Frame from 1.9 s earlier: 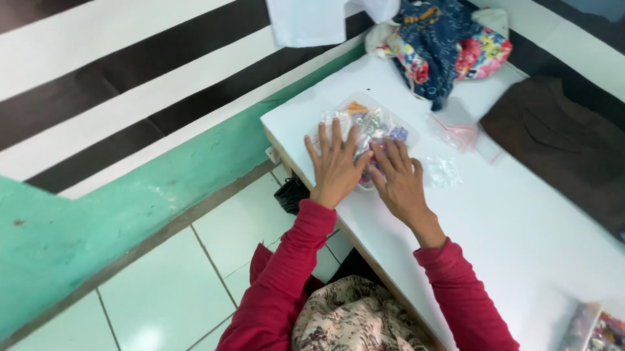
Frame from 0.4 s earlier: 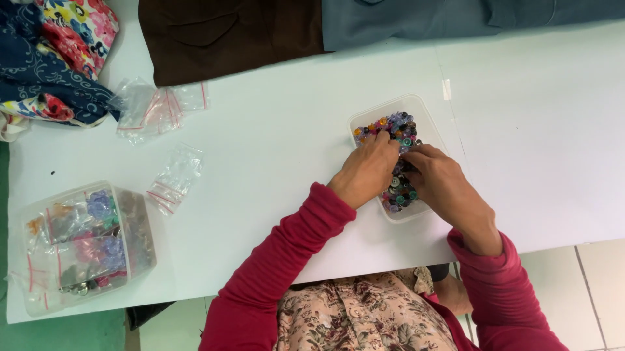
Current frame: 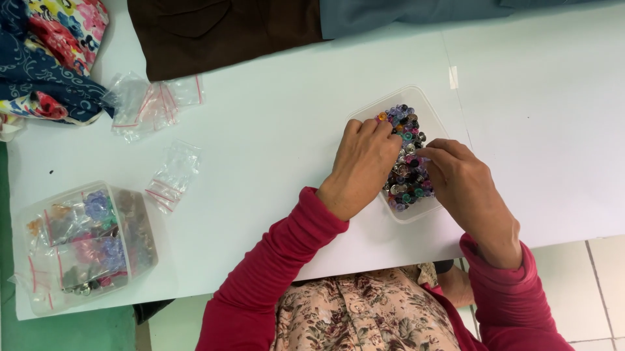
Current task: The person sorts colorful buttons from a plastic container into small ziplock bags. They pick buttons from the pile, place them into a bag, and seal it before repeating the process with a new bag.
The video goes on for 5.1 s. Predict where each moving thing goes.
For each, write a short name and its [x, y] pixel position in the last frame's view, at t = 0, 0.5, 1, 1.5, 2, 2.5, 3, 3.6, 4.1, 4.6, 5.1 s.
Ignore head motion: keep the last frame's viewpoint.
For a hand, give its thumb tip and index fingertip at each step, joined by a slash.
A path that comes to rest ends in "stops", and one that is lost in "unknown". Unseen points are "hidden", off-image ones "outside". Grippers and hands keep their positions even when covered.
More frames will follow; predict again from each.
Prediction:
silver metal button: hidden hidden hidden [380, 167] [288, 235] [272, 208] [256, 182] stops
silver metal button: hidden hidden hidden [397, 169] [329, 231] [293, 190] [284, 170] stops
silver metal button: hidden hidden hidden hidden hidden hidden hidden hidden [351, 153] [297, 176] [297, 179]
silver metal button: hidden hidden hidden hidden hidden hidden hidden hidden [383, 156] [307, 173] [298, 167]
left hand: [381, 154]/[387, 153] [388, 154]/[390, 151] [394, 154]/[390, 158] [380, 164]/[375, 167] [300, 220]/[308, 225] [291, 182]/[291, 175] [389, 164]/[382, 158] [383, 154]/[385, 149] [342, 159]/[339, 156] [285, 171]/[283, 163] [382, 146]/[382, 154]
right hand: [426, 164]/[418, 153] [407, 168]/[406, 159] [402, 170]/[400, 160] [404, 171]/[406, 166] [344, 226]/[341, 230] [302, 185]/[303, 185] [401, 154]/[403, 151] [401, 157]/[403, 150] [389, 156]/[388, 153] [310, 176]/[307, 172] [406, 149]/[401, 136]

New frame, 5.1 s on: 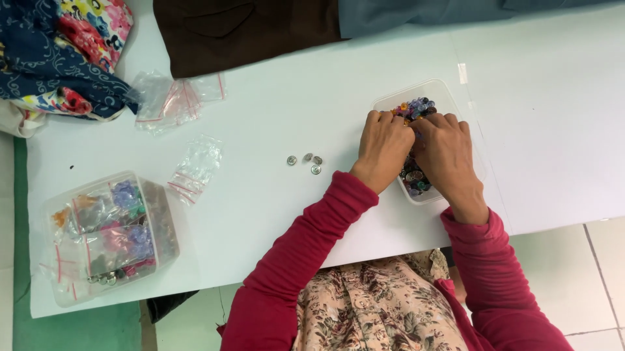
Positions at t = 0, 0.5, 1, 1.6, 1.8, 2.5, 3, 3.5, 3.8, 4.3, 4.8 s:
silver metal button: hidden hidden [385, 148] [313, 160] [311, 163] [303, 171] stops
silver metal button: hidden hidden hidden hidden hidden hidden [405, 123] [321, 160] [322, 174] stops
left hand: [397, 139]/[398, 146] [397, 135]/[398, 140] [378, 141]/[386, 147] [305, 165]/[306, 162] [322, 155]/[323, 150] [396, 133]/[395, 137] [399, 132]/[394, 128] [307, 170]/[305, 173] [314, 158]/[313, 153] [405, 153]/[402, 156] [399, 153]/[396, 157]
right hand: [419, 142]/[415, 130] [417, 139]/[412, 128] [394, 145]/[386, 141] [323, 164]/[319, 159] [333, 161]/[328, 153] [417, 134]/[415, 126] [416, 127]/[408, 120] [328, 162]/[322, 160] [343, 158]/[337, 153] [421, 158]/[413, 149] [419, 149]/[416, 144]

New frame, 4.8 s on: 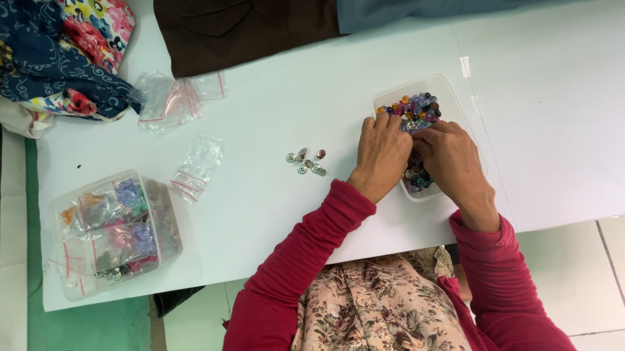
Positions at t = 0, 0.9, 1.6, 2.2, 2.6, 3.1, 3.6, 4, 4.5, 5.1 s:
small clear ziplock bag with red seal: hidden hidden hidden hidden hidden [196, 186] [191, 192] [257, 168] [273, 146] [279, 154]
silver metal button: hidden hidden [402, 159] [308, 169] hidden hidden hidden hidden hidden hidden
silver metal button: hidden hidden [415, 153] [321, 168] hidden hidden hidden hidden hidden hidden
left hand: [400, 149]/[396, 153] [413, 142]/[411, 146] [394, 154]/[405, 152] [306, 176]/[306, 165] [247, 177]/[245, 167] [199, 204]/[193, 200] [191, 206]/[153, 196] [258, 170]/[251, 170] [277, 143]/[272, 156] [300, 167]/[274, 129]
right hand: [420, 144]/[417, 139] [438, 131]/[434, 125] [424, 155]/[413, 144] [324, 168]/[319, 161] [278, 165]/[271, 156] [202, 185]/[201, 177] [204, 193]/[203, 192] [273, 164]/[264, 157] [281, 156]/[279, 145] [287, 166]/[283, 164]

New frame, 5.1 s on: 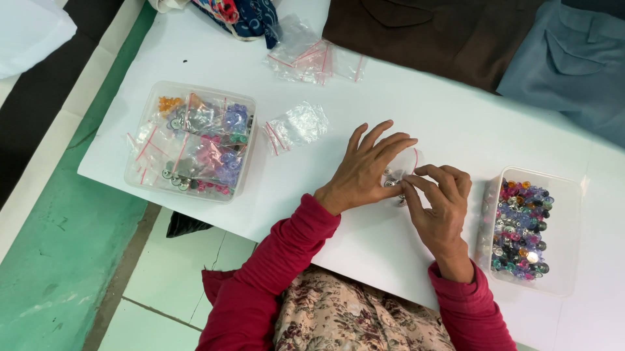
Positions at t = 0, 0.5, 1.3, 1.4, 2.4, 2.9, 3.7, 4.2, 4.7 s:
small clear ziplock bag with red seal: [403, 166] [406, 178] [391, 149] [394, 163] [382, 143] [396, 175] [378, 148] [394, 170] [387, 149]
left hand: [408, 185]/[415, 142] [418, 188]/[425, 162] [401, 168]/[398, 133] [404, 182]/[405, 147] [397, 161]/[392, 120] [406, 196]/[409, 158] [393, 169]/[391, 125] [403, 189]/[406, 154] [401, 166]/[395, 129]
right hand: [406, 181]/[407, 178] [409, 188]/[403, 184] [416, 193]/[415, 181] [417, 191]/[414, 186] [405, 187]/[408, 167] [424, 175]/[424, 166] [394, 177]/[390, 169] [426, 167]/[424, 163] [425, 185]/[420, 173]

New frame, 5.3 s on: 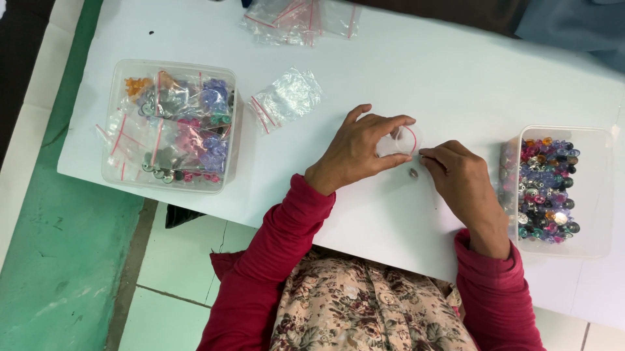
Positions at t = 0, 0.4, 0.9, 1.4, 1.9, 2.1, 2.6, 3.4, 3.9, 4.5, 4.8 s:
small clear ziplock bag with red seal: [398, 141] [402, 144] [373, 107] [399, 138] [403, 136] [399, 130] [423, 129] [426, 130] [432, 143] [413, 139] [413, 144]
left hand: [407, 159]/[410, 125] [412, 162]/[416, 127] [391, 125]/[379, 76] [413, 155]/[414, 112] [422, 156]/[411, 117] [420, 145]/[396, 111] [399, 127]/[396, 100] [415, 158]/[418, 118] [417, 161]/[426, 124] [407, 154]/[402, 136] [406, 155]/[399, 144]
right hand: [426, 161]/[421, 154] [432, 151]/[437, 135] [395, 163]/[392, 151] [439, 140]/[438, 128] [441, 143]/[444, 125] [403, 158]/[420, 129] [415, 144]/[421, 146] [431, 136]/[426, 142] [422, 144]/[423, 145] [416, 145]/[422, 145] [404, 149]/[411, 146]

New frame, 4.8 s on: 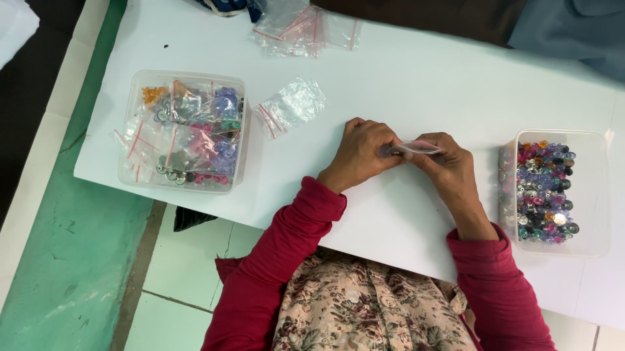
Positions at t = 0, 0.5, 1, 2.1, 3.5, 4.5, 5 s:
small clear ziplock bag with red seal: [412, 148] [416, 145] [415, 141] [412, 150] [340, 135] hidden hidden
left hand: [405, 160]/[398, 149] [413, 163]/[403, 154] [411, 150]/[401, 147] [411, 152]/[409, 145] [237, 170]/[236, 165] [230, 163]/[198, 143] [502, 210]/[533, 184]
right hand: [403, 153]/[410, 150] [420, 146]/[421, 147] [411, 148]/[416, 145] [419, 150]/[421, 146] [346, 146]/[336, 134] [285, 178]/[273, 149] [540, 225]/[549, 196]

